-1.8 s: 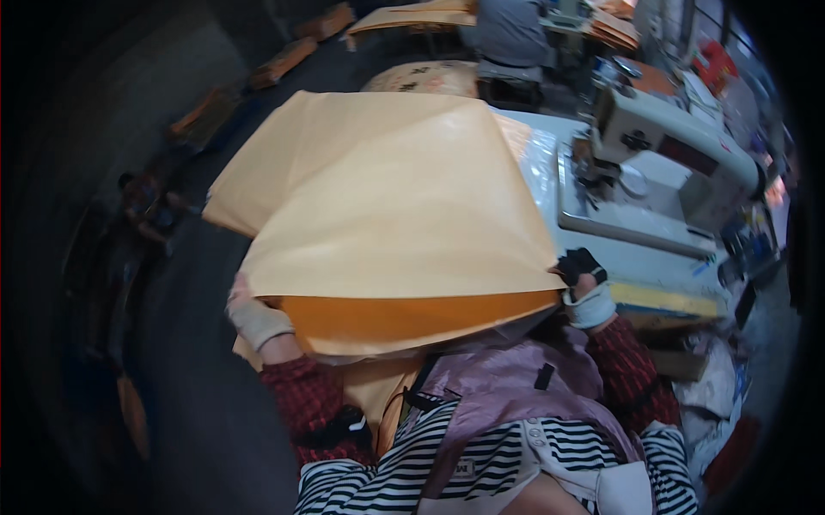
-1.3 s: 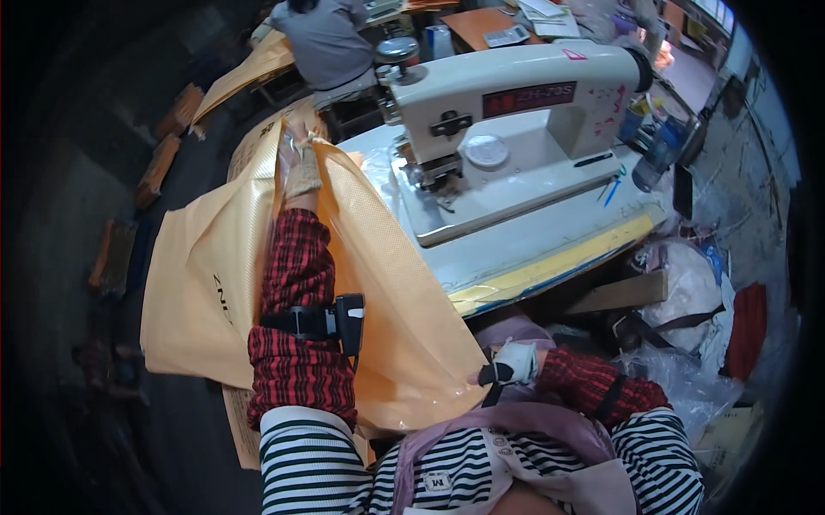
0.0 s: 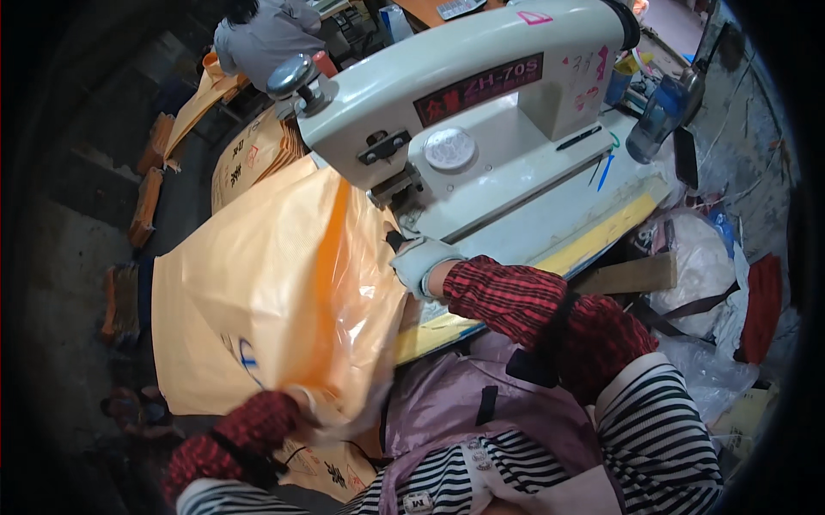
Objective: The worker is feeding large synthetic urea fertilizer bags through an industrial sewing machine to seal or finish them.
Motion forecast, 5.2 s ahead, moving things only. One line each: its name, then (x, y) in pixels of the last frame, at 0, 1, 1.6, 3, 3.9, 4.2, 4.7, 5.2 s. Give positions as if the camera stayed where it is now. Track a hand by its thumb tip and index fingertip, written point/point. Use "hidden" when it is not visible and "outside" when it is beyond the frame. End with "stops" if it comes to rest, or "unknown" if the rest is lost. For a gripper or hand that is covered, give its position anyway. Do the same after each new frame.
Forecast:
orange woven urea bag: (273, 299) (287, 323) (261, 325) (280, 296) (269, 270) (281, 272) (290, 272) (295, 278)
left hand: (346, 418)/(340, 420) (431, 443)/(427, 432) (336, 458)/(319, 451) (433, 416)/(429, 411) (430, 378)/(427, 370) (433, 432)/(421, 416) (370, 296)/(369, 294) (418, 348)/(401, 332)
right hand: (408, 272)/(403, 255) (422, 301)/(426, 295) (399, 283)/(402, 242) (400, 265)/(407, 245) (416, 322)/(429, 315) (419, 290)/(414, 272) (455, 362)/(449, 352) (465, 367)/(440, 367)

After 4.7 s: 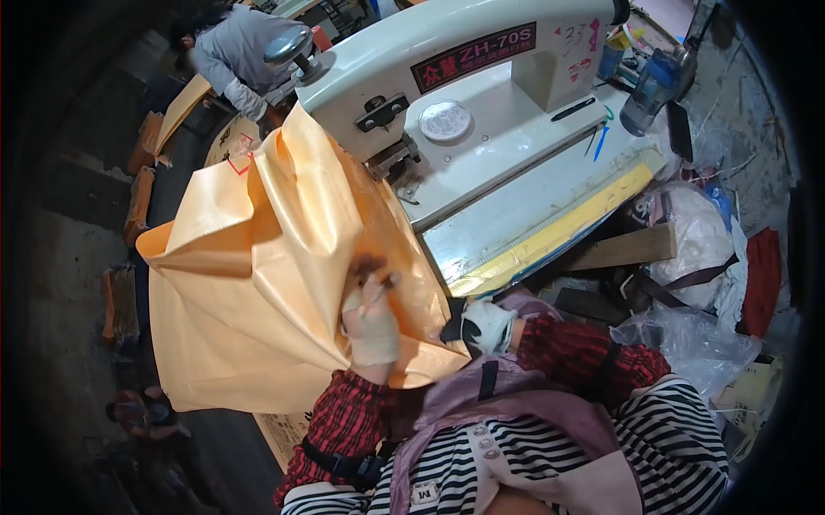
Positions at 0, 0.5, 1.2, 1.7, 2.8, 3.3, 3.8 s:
orange woven urea bag: (290, 251) (295, 258) (302, 262) (301, 252) (243, 217) (243, 260) (248, 327)
left hand: (373, 270)/(372, 267) (423, 323)/(405, 307) (444, 312)/(444, 309) (459, 381)/(454, 379) (417, 297)/(400, 277) (137, 278)/(139, 265) (216, 400)/(217, 398)
right hand: (461, 337)/(454, 327) (471, 343)/(446, 343) (456, 292)/(443, 282) (444, 316)/(454, 310) (352, 208)/(355, 210) (417, 338)/(401, 309) (418, 392)/(420, 381)

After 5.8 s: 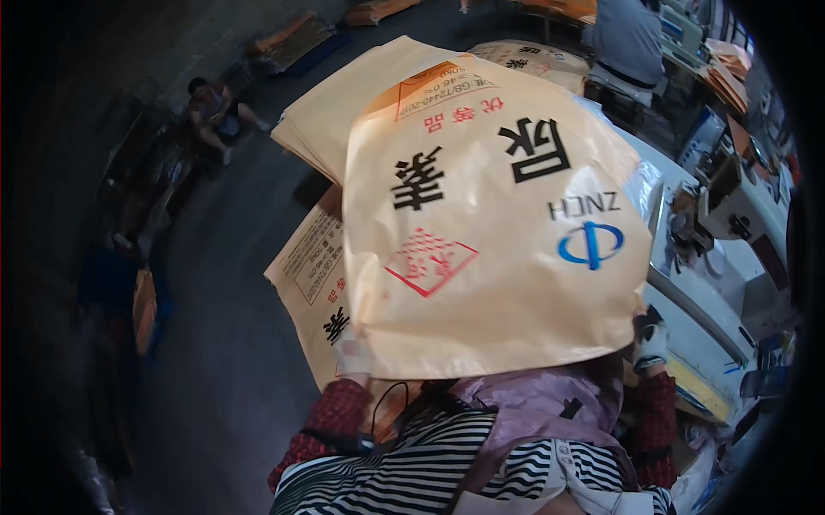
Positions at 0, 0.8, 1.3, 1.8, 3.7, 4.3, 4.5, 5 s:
orange woven urea bag: (480, 212) (347, 309) (352, 295) (352, 298) (343, 341) stops
orange woven urea bag: (342, 109) (342, 109) (342, 109) (342, 109) (489, 151) (481, 157) (465, 156) (440, 149)
left hand: (361, 334)/(359, 336) (327, 411)/(322, 408) (357, 418)/(355, 419) (339, 415)/(336, 416) (486, 245)/(472, 229) (379, 158)/(376, 158) (351, 175)/(360, 176) (311, 273)/(307, 265)
right hand: (635, 314)/(635, 312) (476, 316)/(480, 313) (485, 281)/(499, 282) (477, 288)/(489, 288) (470, 287)/(470, 274) (630, 209)/(633, 198) (575, 231)/(573, 222) (567, 154)/(566, 144)

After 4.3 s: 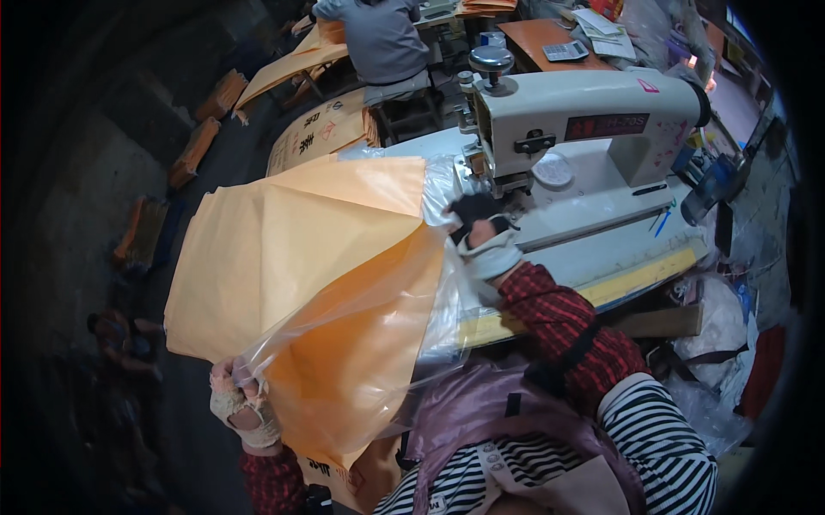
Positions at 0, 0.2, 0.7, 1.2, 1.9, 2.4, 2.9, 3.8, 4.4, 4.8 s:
orange woven urea bag: (307, 296) (300, 300) (282, 307) (308, 326) (289, 342) (289, 356) (297, 331) (380, 284) (370, 285) (383, 286)
left hand: (238, 363)/(237, 361) (232, 385)/(239, 378) (269, 456)/(262, 452) (339, 376)/(330, 368) (245, 458)/(247, 440) (216, 484)/(215, 469) (235, 191)/(247, 180) (473, 198)/(467, 198) (434, 424)/(437, 422) (521, 413)/(515, 399)
right hand: (455, 225)/(451, 213) (426, 278)/(420, 270) (368, 235)/(362, 226) (471, 290)/(457, 279) (447, 319)/(437, 313) (466, 327)/(453, 322) (487, 393)/(474, 385) (557, 366)/(555, 347) (504, 281)/(494, 260) (502, 305)/(502, 288)

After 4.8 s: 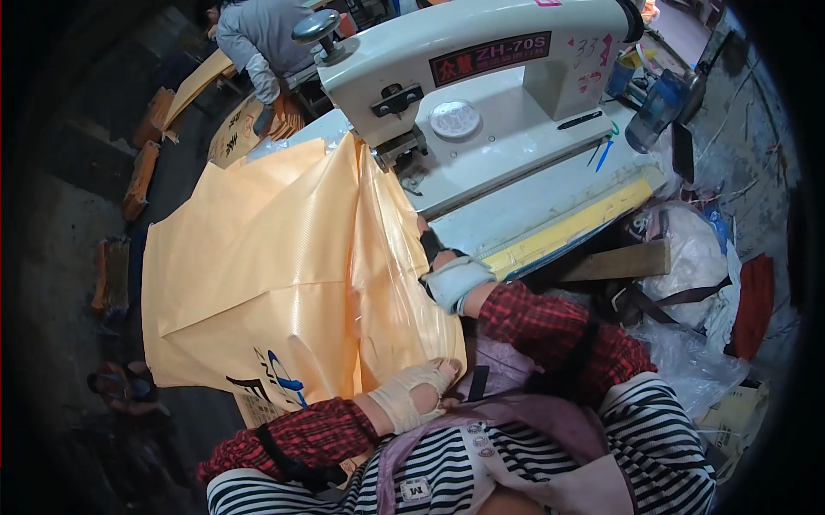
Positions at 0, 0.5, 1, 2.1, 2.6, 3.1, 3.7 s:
orange woven urea bag: (299, 283) (287, 253) (268, 246) (277, 220) (275, 212) (294, 240) (289, 255)
left hand: (462, 395)/(457, 378) (348, 345)/(341, 336) (341, 345)/(334, 332) (402, 366)/(394, 348) (370, 318)/(399, 289) (416, 298)/(422, 295) (406, 297)/(389, 282)
right hand: (429, 277)/(429, 257) (417, 232)/(421, 200) (399, 253)/(407, 202) (402, 232)/(419, 210) (411, 281)/(417, 229) (415, 274)/(424, 233) (444, 321)/(448, 324)

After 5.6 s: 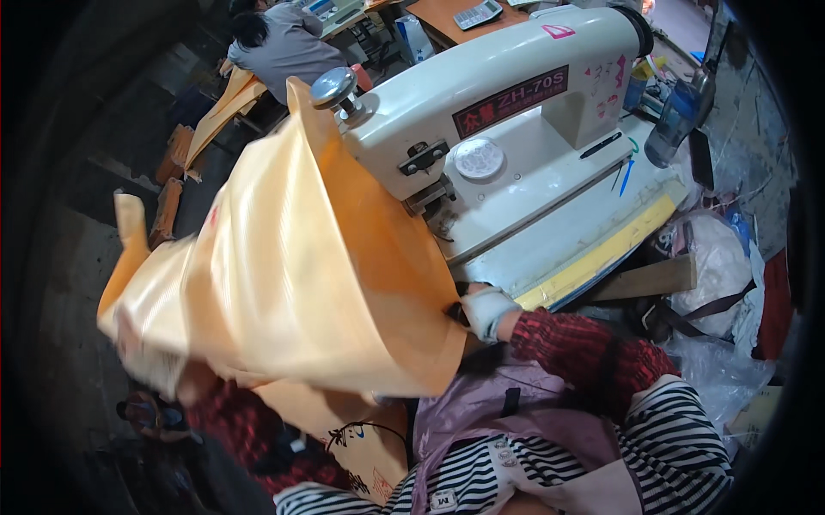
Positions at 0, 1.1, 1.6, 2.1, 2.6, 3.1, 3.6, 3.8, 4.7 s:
orange woven urea bag: (290, 264) (263, 338) (248, 367) (272, 384) (269, 438) (333, 476) (335, 469) (325, 470) (303, 458)
left hand: (157, 301)/(143, 295) (266, 433)/(272, 430) (271, 437)/(274, 437) (341, 477)/(331, 467) outside outside outside outside (376, 342)/(375, 345)
right hand: (463, 324)/(464, 313) (420, 362)/(422, 360) (380, 397)/(392, 385) (383, 310)/(371, 294) (375, 380)/(374, 378) (396, 398)/(406, 385) (400, 378)/(403, 365) (397, 381)/(400, 368) (397, 335)/(400, 330)

